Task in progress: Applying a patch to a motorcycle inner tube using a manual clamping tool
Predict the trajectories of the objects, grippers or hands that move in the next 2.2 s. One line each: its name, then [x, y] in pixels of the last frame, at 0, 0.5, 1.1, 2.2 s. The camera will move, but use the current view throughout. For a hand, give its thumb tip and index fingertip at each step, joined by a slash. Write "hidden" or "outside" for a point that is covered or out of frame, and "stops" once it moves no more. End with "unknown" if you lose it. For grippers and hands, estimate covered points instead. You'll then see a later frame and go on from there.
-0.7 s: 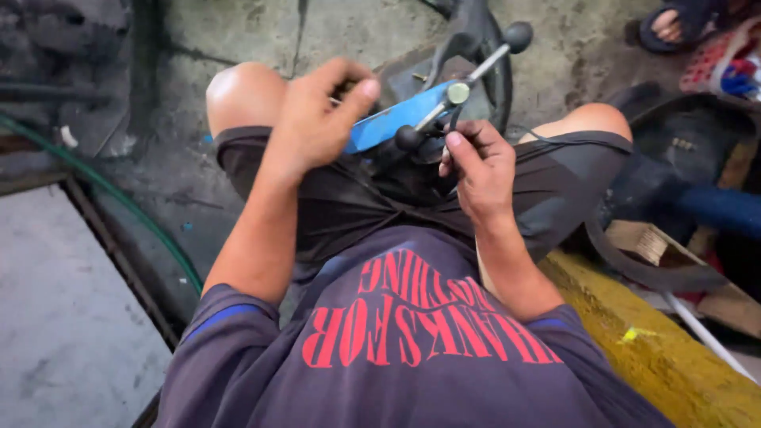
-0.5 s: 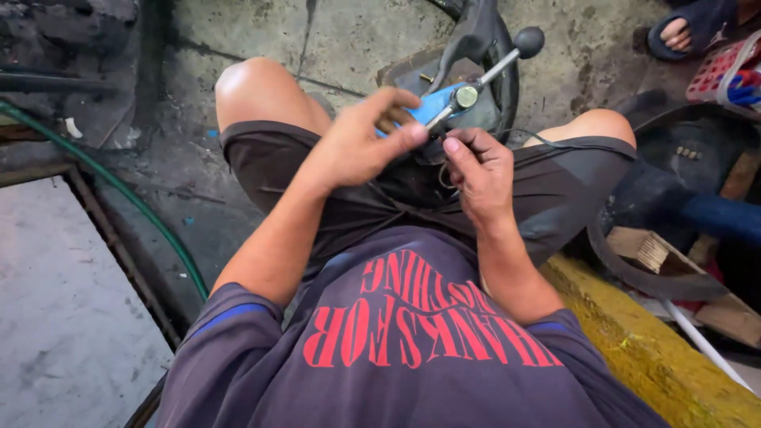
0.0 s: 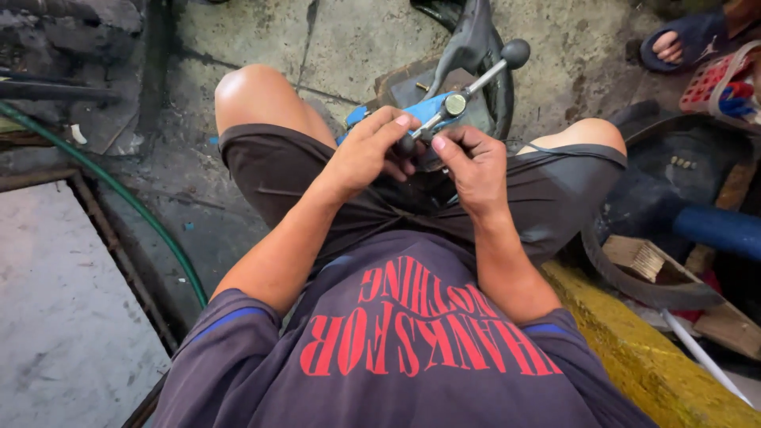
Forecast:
right hand: [437, 138]/[437, 141] [425, 134]/[429, 143] [433, 143]/[427, 139] [465, 136]/[468, 126]

